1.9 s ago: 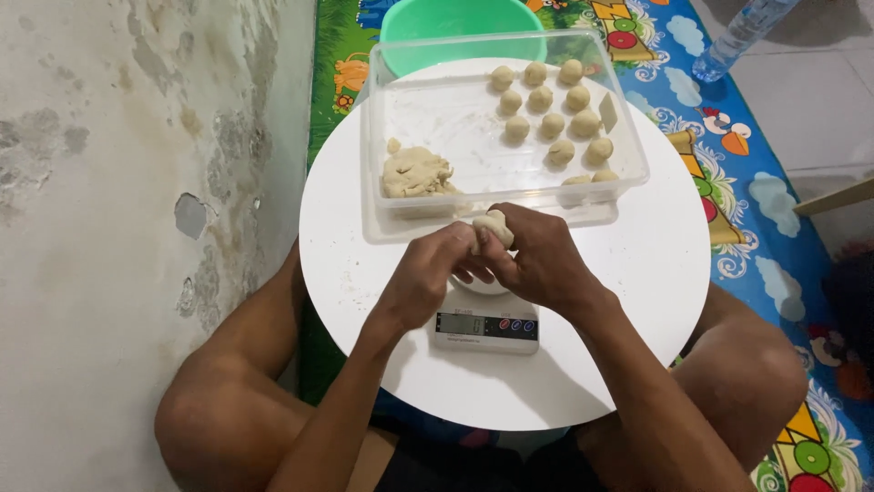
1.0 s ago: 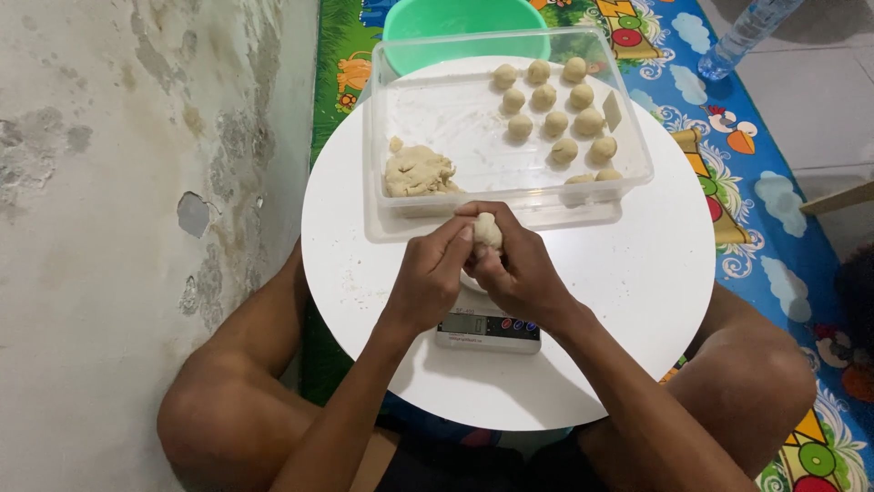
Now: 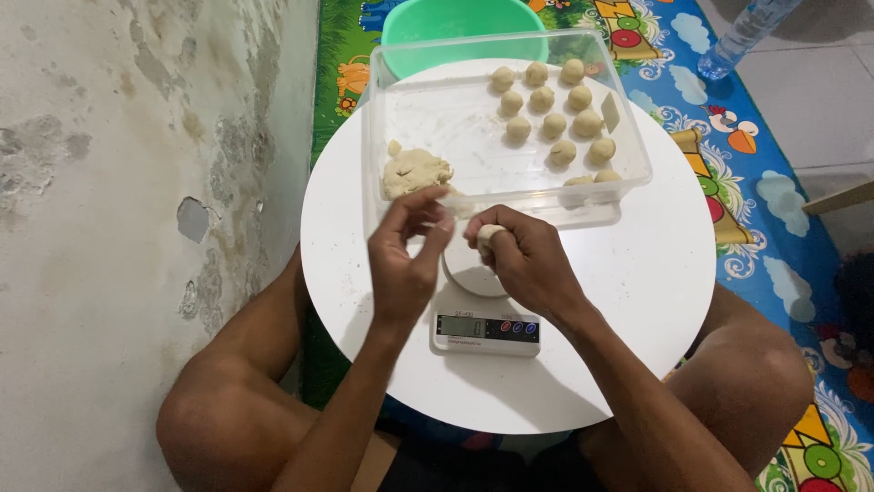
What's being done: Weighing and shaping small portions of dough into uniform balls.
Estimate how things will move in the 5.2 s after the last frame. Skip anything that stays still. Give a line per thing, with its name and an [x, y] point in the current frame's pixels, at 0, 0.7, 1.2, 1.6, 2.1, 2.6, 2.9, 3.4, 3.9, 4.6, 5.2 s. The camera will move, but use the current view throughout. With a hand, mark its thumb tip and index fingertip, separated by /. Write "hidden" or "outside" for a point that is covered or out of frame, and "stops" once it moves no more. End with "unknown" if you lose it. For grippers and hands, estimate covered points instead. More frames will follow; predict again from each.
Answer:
small portion of dough: [489, 238] [480, 247] [415, 252] [462, 245] [524, 236] [514, 241] [508, 244] [497, 249] [447, 248] [377, 246] [472, 274]
left hand: [453, 222]/[444, 191] [455, 262]/[494, 211] [420, 256]/[434, 265] [454, 283]/[496, 231] [448, 253]/[474, 250] [465, 252]/[464, 269] [424, 261]/[429, 267] [457, 295]/[491, 227] [452, 261]/[509, 210] [415, 270]/[394, 260] [419, 220]/[483, 212]
right hand: [498, 236]/[468, 239] [498, 255]/[478, 194] [509, 273]/[495, 202] [502, 233]/[464, 209] [508, 247]/[490, 254] [500, 234]/[458, 197] [489, 241]/[478, 172] [514, 239]/[466, 220] [496, 269]/[462, 252] [502, 266]/[454, 224] [465, 247]/[438, 245]

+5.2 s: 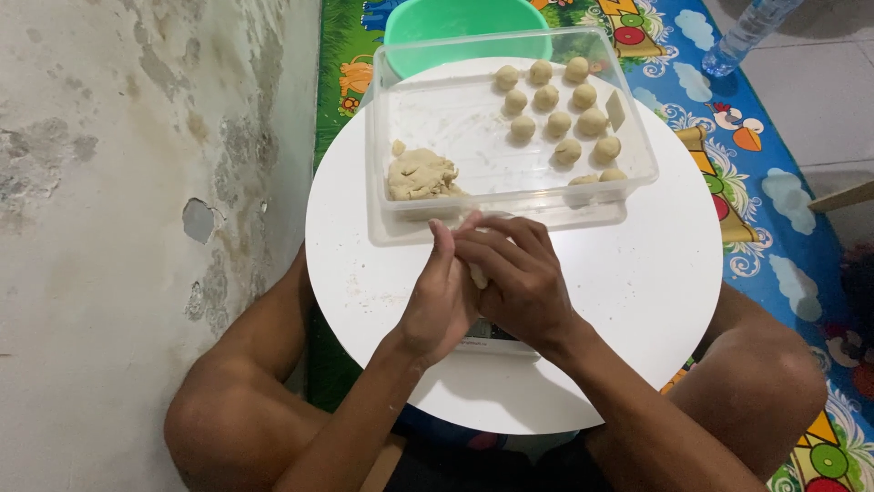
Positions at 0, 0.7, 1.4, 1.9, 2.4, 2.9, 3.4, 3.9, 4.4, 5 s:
small portion of dough: [478, 275] [491, 268] [446, 245] [527, 252] [499, 241] [439, 254] [512, 246] [514, 258] [438, 266] [481, 256]
left hand: [426, 221]/[489, 213] [474, 288]/[492, 205] [453, 256]/[475, 240] [474, 325]/[526, 259] [467, 247]/[510, 204] [437, 255]/[447, 261] [486, 272]/[529, 215] [477, 259]/[503, 279] [450, 281]/[454, 276] [475, 311]/[500, 228]
right hand: [471, 248]/[444, 246] [508, 243]/[467, 252] [498, 259]/[449, 217] [514, 229]/[505, 264] [508, 279]/[476, 238] [508, 269]/[464, 201] [528, 243]/[483, 222] [529, 257]/[489, 258] [499, 271]/[477, 183] [485, 258]/[455, 204]

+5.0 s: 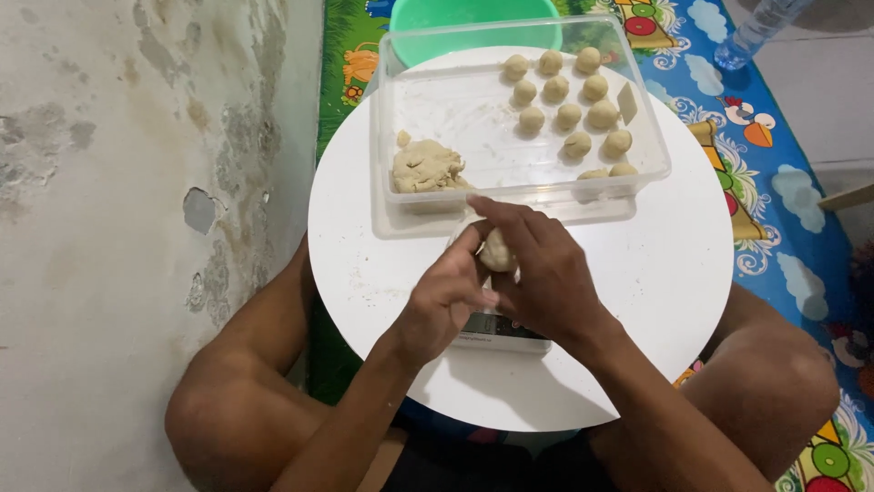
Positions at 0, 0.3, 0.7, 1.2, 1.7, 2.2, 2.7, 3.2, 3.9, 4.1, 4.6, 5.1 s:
small portion of dough: [496, 251] [529, 262] [515, 258] [462, 268] [518, 249] [523, 232] [462, 238] [517, 219] [486, 243] [477, 250] [460, 225] [516, 252]
left hand: [490, 308]/[516, 224] [470, 274]/[465, 214] [476, 245]/[532, 218] [473, 235]/[466, 265] [472, 300]/[521, 245] [479, 259]/[529, 209] [456, 244]/[475, 247] [474, 294]/[516, 199] [477, 248]/[523, 195] [468, 247]/[509, 225] [461, 275]/[483, 208] [493, 303]/[510, 256]
right hand: [498, 254]/[472, 197] [533, 252]/[501, 252] [517, 278]/[487, 272] [498, 295]/[477, 198] [544, 239]/[492, 224] [518, 247]/[496, 219] [524, 240]/[526, 169] [519, 248]/[507, 173] [510, 271]/[478, 226] [501, 291]/[460, 245] [520, 274]/[476, 191] [505, 229]/[489, 237]

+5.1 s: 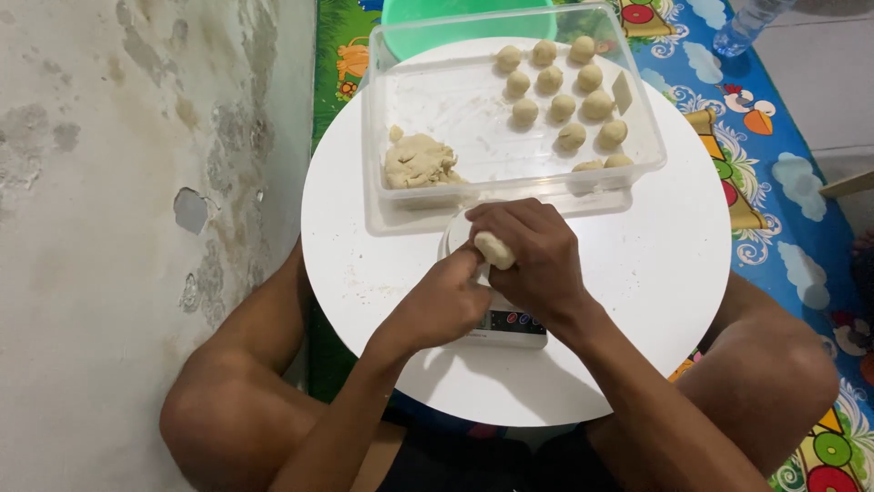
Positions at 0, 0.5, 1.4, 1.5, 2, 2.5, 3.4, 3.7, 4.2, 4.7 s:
small portion of dough: [494, 250] [476, 253] [476, 258] [490, 246] [485, 229] [490, 242] [499, 263] [523, 241] hidden hidden
left hand: [475, 302]/[492, 254] [436, 255]/[480, 223] [463, 248]/[465, 193] [468, 249]/[467, 188] [492, 266]/[481, 200] [430, 220]/[439, 186] [443, 234]/[468, 203] [444, 234]/[468, 208] [401, 197]/[473, 169] [412, 231]/[471, 166]
right hand: [482, 227]/[466, 236] [492, 259]/[450, 257] [487, 281]/[438, 238] [495, 262]/[455, 239] [507, 217]/[461, 217] [536, 186]/[505, 232] [497, 199]/[467, 223] [553, 177]/[526, 257] [419, 287]/[428, 180] [415, 225]/[452, 130]

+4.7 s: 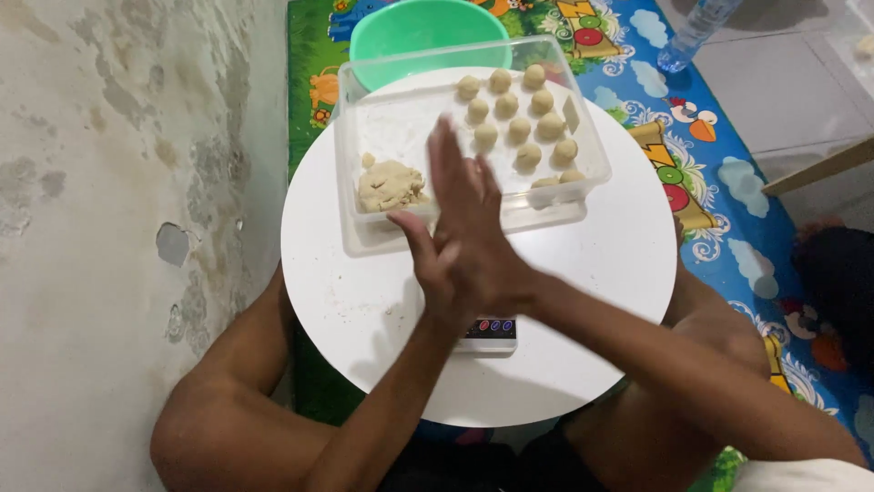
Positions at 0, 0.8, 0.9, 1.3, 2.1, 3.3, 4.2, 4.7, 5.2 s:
left hand: [401, 232]/[456, 171] [375, 242]/[425, 164] [383, 222]/[447, 161] [435, 216]/[440, 173] [453, 214]/[472, 181] [442, 188]/[459, 186] [466, 202]/[487, 166] [447, 197]/[465, 173] [449, 200]/[459, 165]
right hand: [404, 226]/[437, 138] [432, 225]/[413, 143] [470, 165]/[467, 73] [484, 228]/[497, 214] [477, 260]/[495, 257] [475, 254]/[489, 242] [460, 244]/[480, 226] [458, 262]/[466, 225] [454, 241]/[465, 236]

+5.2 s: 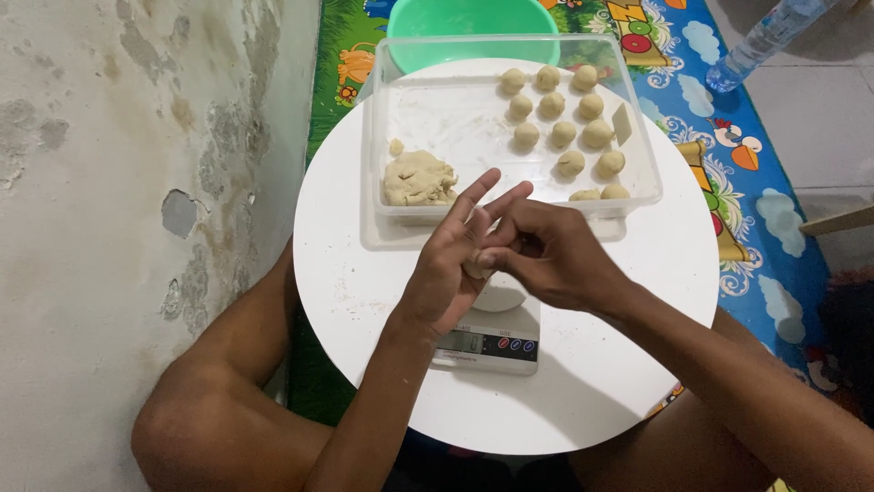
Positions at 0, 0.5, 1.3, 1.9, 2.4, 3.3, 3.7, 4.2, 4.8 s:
small portion of dough: [477, 265] [471, 250] [474, 248] [455, 245] [462, 243] [476, 239] [467, 242] [477, 235] [484, 241]
left hand: [479, 214]/[489, 175] [459, 209]/[486, 193] [464, 205]/[493, 203] [421, 180]/[459, 243] [450, 222]/[526, 193] [480, 259]/[473, 224] [479, 242]/[479, 246] [448, 211]/[493, 226] [460, 231]/[475, 216]
right hand: [479, 259]/[490, 253] [464, 277]/[467, 228] [484, 280]/[469, 235] [494, 255]/[483, 211] [504, 181]/[495, 247] [523, 183]/[462, 174] [476, 270]/[467, 220] [474, 255]/[483, 217] [480, 251]/[477, 223]

